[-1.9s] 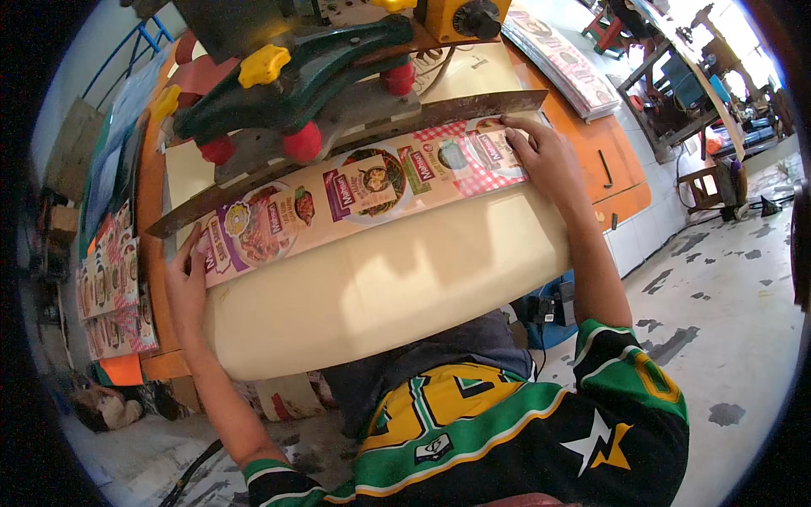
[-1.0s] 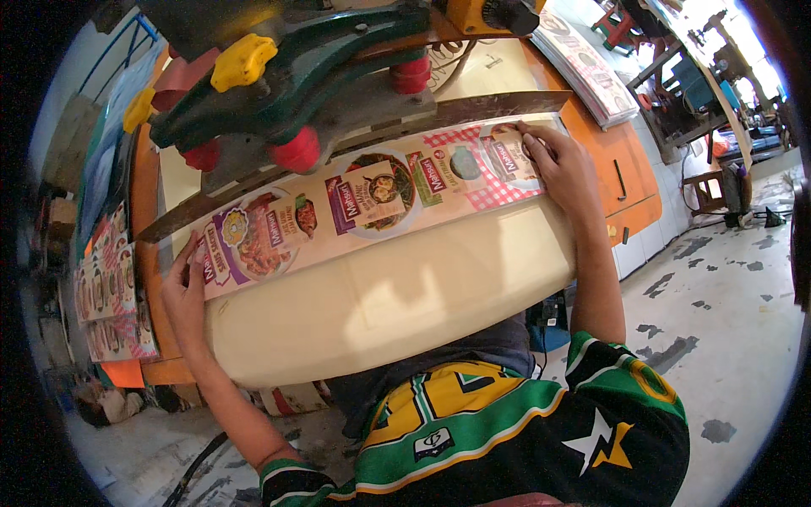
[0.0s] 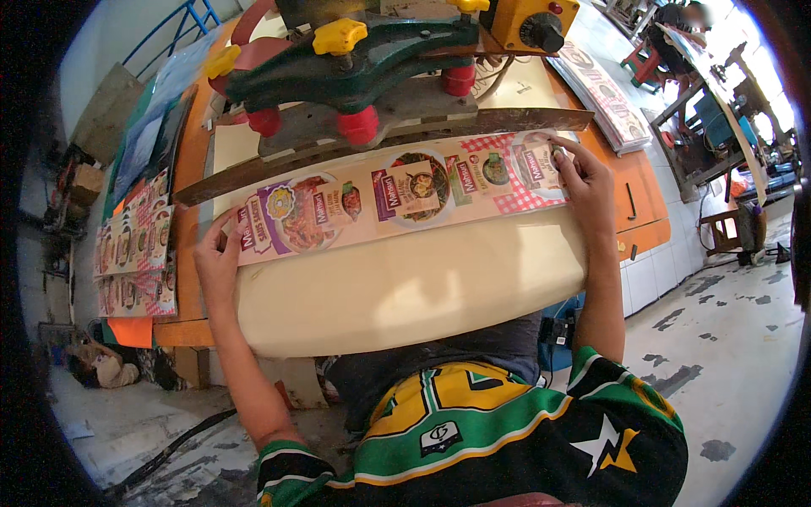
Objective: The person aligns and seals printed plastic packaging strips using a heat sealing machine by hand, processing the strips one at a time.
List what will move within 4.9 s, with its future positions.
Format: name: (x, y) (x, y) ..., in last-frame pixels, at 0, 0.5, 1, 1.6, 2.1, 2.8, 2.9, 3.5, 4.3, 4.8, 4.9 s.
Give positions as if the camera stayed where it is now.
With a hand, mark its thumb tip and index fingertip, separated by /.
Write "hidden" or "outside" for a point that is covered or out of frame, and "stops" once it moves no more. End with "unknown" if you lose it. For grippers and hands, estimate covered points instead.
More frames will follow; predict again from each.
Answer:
printed plastic packaging strip: (400, 191) (402, 195) (391, 218) (385, 205) (383, 208) (391, 237) (390, 238) (388, 234) (391, 237) (442, 229) (446, 230)
left hand: (242, 222)/(236, 208) (240, 227)/(232, 213) (216, 270)/(186, 250) (209, 273)/(191, 256) (202, 275)/(195, 270) (185, 295)/(188, 281) (184, 296)/(187, 281) (175, 271)/(175, 269) (538, 194)/(529, 185) (595, 189)/(587, 182) (596, 190)/(588, 185)
right hand: (560, 157)/(555, 143) (562, 161)/(558, 139) (573, 192)/(594, 154) (571, 196)/(592, 155) (568, 195)/(572, 171) (574, 198)/(564, 189) (574, 198)/(564, 187) (570, 197)/(561, 195) (561, 204)/(555, 194) (560, 208)/(557, 199) (557, 209)/(554, 199)

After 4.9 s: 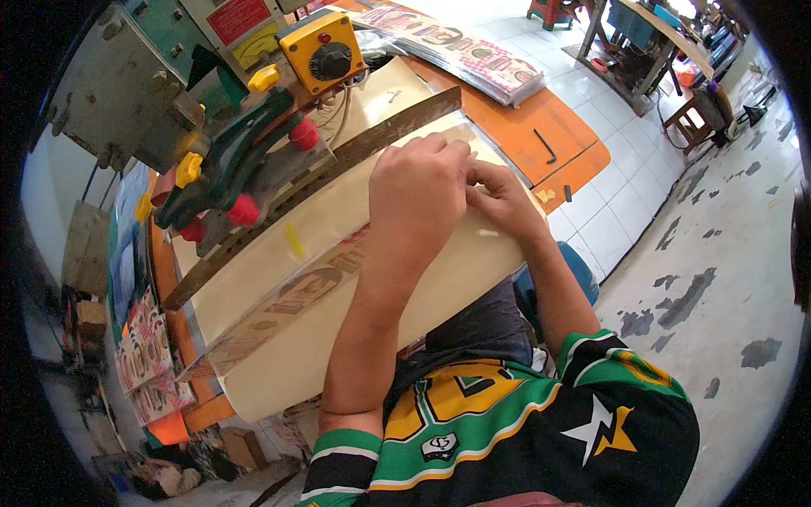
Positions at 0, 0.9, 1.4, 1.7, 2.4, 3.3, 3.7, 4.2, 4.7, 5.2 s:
printed plastic packaging strip: (348, 260) (359, 265) (366, 256) (342, 276) (497, 181) (427, 234) (483, 277) (452, 270) (385, 254) (332, 276)
thin clear plastic offcut: hidden hidden (319, 236) (189, 343) (145, 385) (228, 306) (201, 357) hidden hidden hidden
left hand: (464, 161)/(458, 160) (485, 175)/(485, 167) (216, 245)/(217, 229) (114, 382)/(108, 369) (133, 392)/(132, 384) (226, 306)/(239, 303) (153, 356)/(158, 351) (172, 504)/(171, 492) outside/(306, 504) (370, 381)/(360, 364)
right hand: (455, 194)/(452, 185) (465, 203)/(455, 192) (464, 202)/(459, 195) (489, 183)/(479, 175) (614, 109)/(598, 94) (631, 137)/(613, 119) (479, 292)/(454, 281) (617, 191)/(602, 176) (547, 171)/(535, 156) (511, 183)/(499, 165)

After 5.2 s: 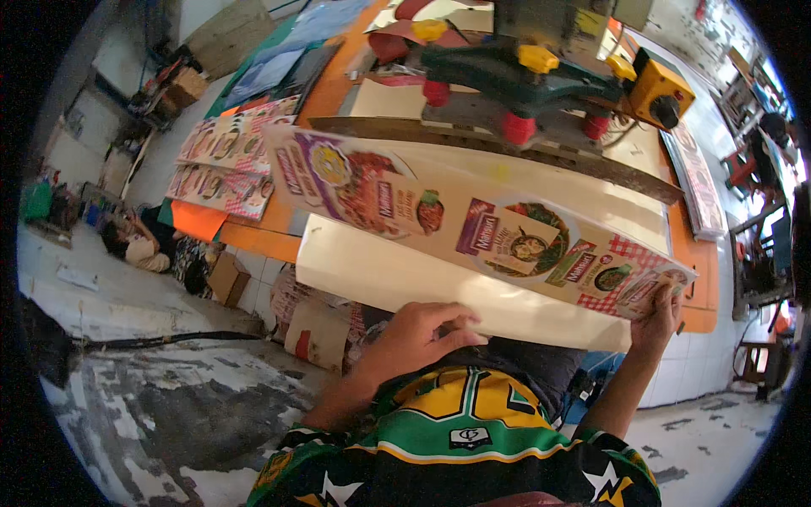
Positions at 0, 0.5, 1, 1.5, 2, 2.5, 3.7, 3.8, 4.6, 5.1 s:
printed plastic packaging strip: (488, 231) (278, 190) (228, 148) (239, 138) (237, 134) (213, 131) (253, 120) stops
printed plastic packaging strip: (699, 177) (699, 177) (699, 177) (699, 177) (699, 177) (699, 177) (692, 158) (691, 157) (698, 162) (707, 207)
left hand: (479, 343)/(473, 321) (314, 249)/(304, 223) (210, 164)/(203, 172) (262, 151)/(254, 134) (259, 136)/(252, 121) (219, 134)/(209, 129) (443, 349)/(446, 334) (431, 318)/(432, 300) (403, 293)/(400, 278) (335, 300)/(328, 289)
right hand: (667, 289)/(666, 268) (531, 277)/(520, 271) (525, 280)/(515, 276) (527, 283)/(518, 281) (531, 283)/(522, 279) (521, 286)/(509, 278) (725, 228)/(727, 231) (723, 224)/(723, 228) (738, 224)/(736, 227) (742, 307)/(734, 304)

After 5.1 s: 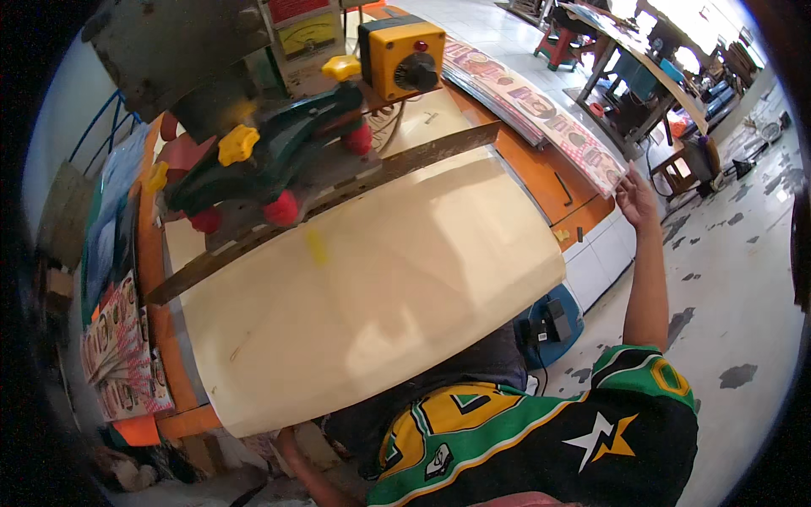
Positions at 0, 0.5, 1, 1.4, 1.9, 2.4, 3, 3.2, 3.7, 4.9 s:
printed plastic packaging strip: (539, 110) (546, 94) (617, 121) (588, 215) (415, 294) (344, 309) (347, 320) (356, 324) (356, 331) (359, 293)
left hand: (284, 418)/(272, 413) (294, 419)/(286, 414) (316, 442)/(313, 430) (286, 480)/(307, 442) (205, 368)/(205, 355) (172, 386)/(174, 363) (180, 371)/(186, 361) (180, 365)/(188, 363) (178, 356)/(187, 356) (198, 363)/(194, 355)
right hand: (632, 164)/(622, 167) (635, 148)/(626, 138) (708, 197)/(697, 185) (695, 240)/(685, 229) (572, 182)/(554, 190) (494, 191)/(472, 190) (472, 197)/(464, 209) (479, 201)/(468, 213) (492, 194)/(488, 207) (514, 205)/(509, 209)

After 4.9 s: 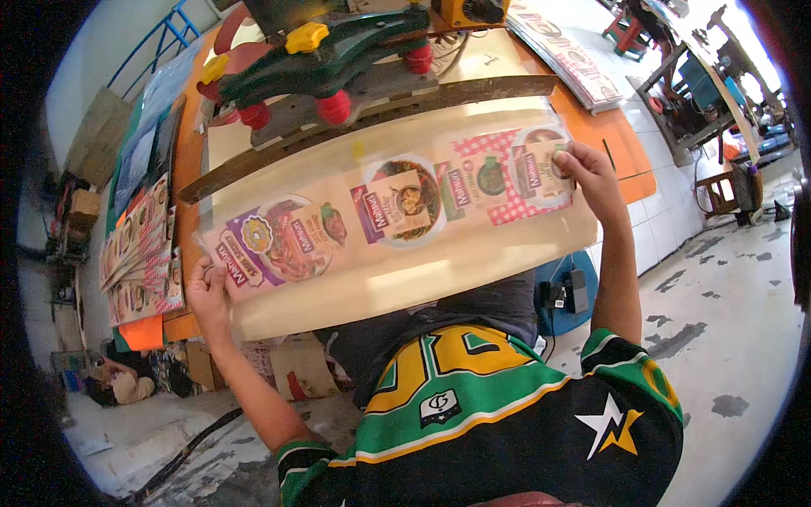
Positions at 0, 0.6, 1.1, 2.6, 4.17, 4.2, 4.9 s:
printed plastic packaging strip: (397, 205) (387, 164) (387, 164) (378, 166) (385, 164) stops
left hand: (219, 262)/(217, 255) (232, 214)/(233, 200) (234, 214)/(233, 207) (236, 213)/(237, 202) stops
right hand: (560, 157)/(554, 161) (527, 127)/(523, 120) (525, 127)/(522, 119) (530, 123)/(530, 115) stops

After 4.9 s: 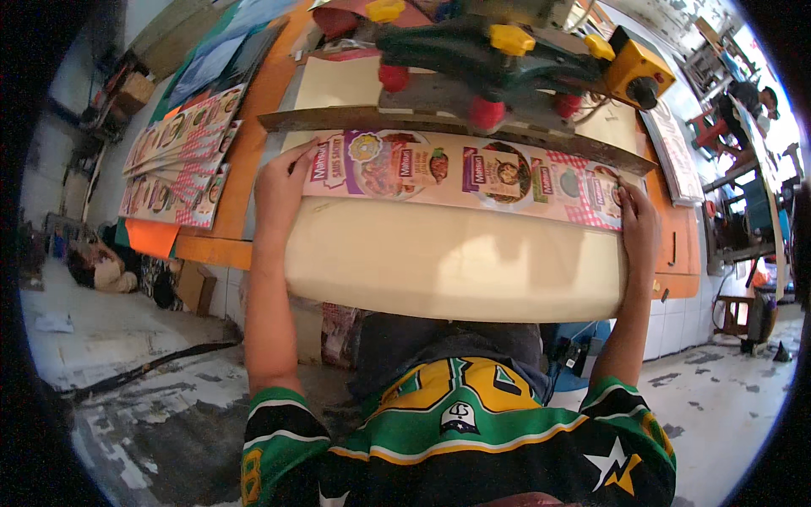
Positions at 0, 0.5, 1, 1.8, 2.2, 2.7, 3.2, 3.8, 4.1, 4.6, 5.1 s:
left hand: (310, 153)/(313, 142) (301, 183)/(301, 170) stops
right hand: (626, 193)/(626, 186) (627, 210)/(625, 197) stops

